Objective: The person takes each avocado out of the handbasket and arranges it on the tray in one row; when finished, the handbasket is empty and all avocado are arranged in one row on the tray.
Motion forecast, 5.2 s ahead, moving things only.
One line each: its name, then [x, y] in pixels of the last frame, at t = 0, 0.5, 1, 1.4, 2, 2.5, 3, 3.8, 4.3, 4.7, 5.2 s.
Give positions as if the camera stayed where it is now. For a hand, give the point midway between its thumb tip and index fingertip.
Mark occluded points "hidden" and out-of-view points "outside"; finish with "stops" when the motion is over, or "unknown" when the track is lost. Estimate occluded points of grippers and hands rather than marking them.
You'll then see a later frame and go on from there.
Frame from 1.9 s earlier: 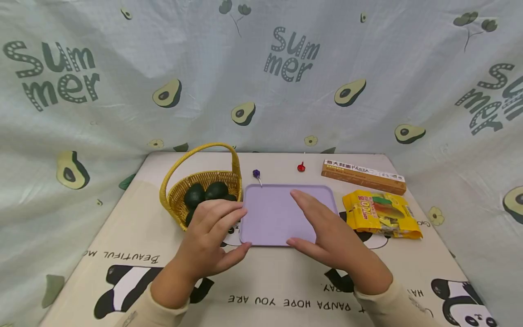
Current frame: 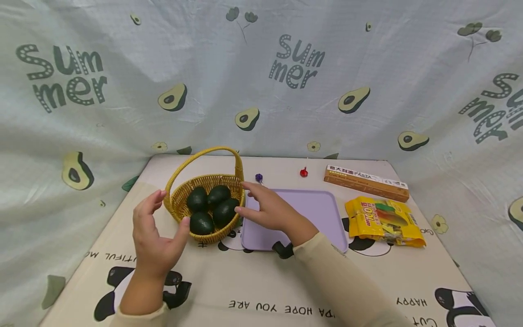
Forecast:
dark green avocado: [218, 195] [218, 195] [218, 195] [218, 195] [218, 195] [214, 199] [216, 195] [220, 179] [226, 180] [234, 184] [246, 185]
right hand: [234, 196] [222, 188] [215, 183] [212, 184] [209, 188] [206, 196] [203, 192] [211, 177] [216, 176] [219, 178] [234, 182]

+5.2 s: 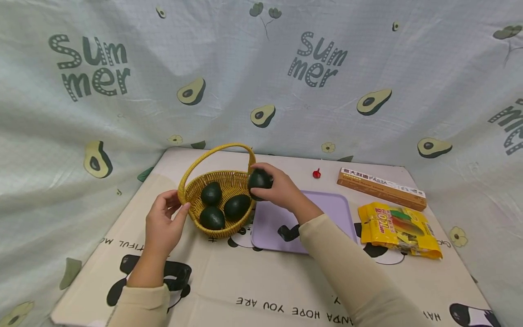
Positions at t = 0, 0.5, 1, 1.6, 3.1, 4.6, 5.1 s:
dark green avocado: [260, 183] [268, 198] [265, 210] stops
right hand: [247, 179] [257, 197] [259, 207] [258, 209] [245, 188] [219, 193] [219, 204]

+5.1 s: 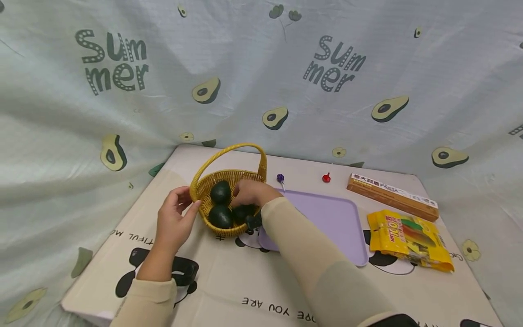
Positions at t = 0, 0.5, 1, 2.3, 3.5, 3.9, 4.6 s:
dark green avocado: [243, 212] [243, 212] [241, 199] [262, 192] [297, 205] [296, 214] [294, 216]
right hand: [229, 203] [228, 205] [226, 194] [249, 190] [288, 202] [287, 211] [286, 213]

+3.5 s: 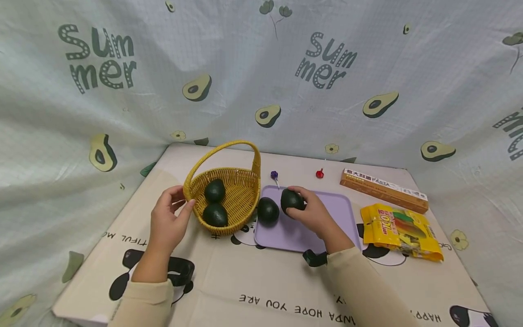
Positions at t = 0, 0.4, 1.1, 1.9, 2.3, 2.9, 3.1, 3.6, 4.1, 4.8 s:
dark green avocado: [293, 202] [291, 210] stops
right hand: [283, 199] [282, 208] [281, 210] [282, 211] [284, 207] [276, 199] [267, 194] [240, 188] [223, 190] [211, 199]

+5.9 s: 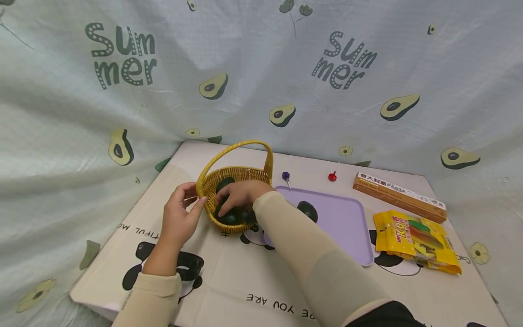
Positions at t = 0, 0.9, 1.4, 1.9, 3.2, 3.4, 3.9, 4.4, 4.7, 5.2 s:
dark green avocado: [230, 214] [237, 208] [247, 199] [259, 193] [303, 189] [309, 192] [323, 200] [330, 206] [330, 211] [324, 217]
right hand: [214, 212] [220, 209] [233, 196] [244, 192] [293, 190] [300, 191] [310, 194] [317, 202] [318, 205] [314, 211]

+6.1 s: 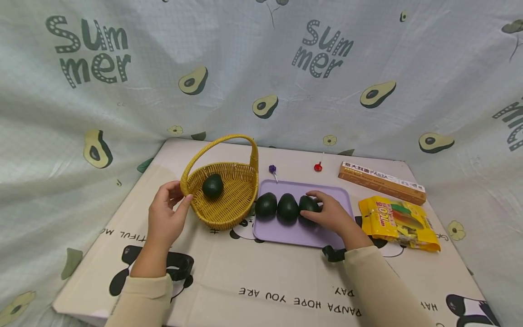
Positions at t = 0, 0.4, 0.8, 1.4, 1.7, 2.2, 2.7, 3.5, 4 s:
right hand: [300, 203] [304, 200] [303, 196] [294, 187] [287, 183] [268, 174] [244, 173] [225, 174] [218, 175]

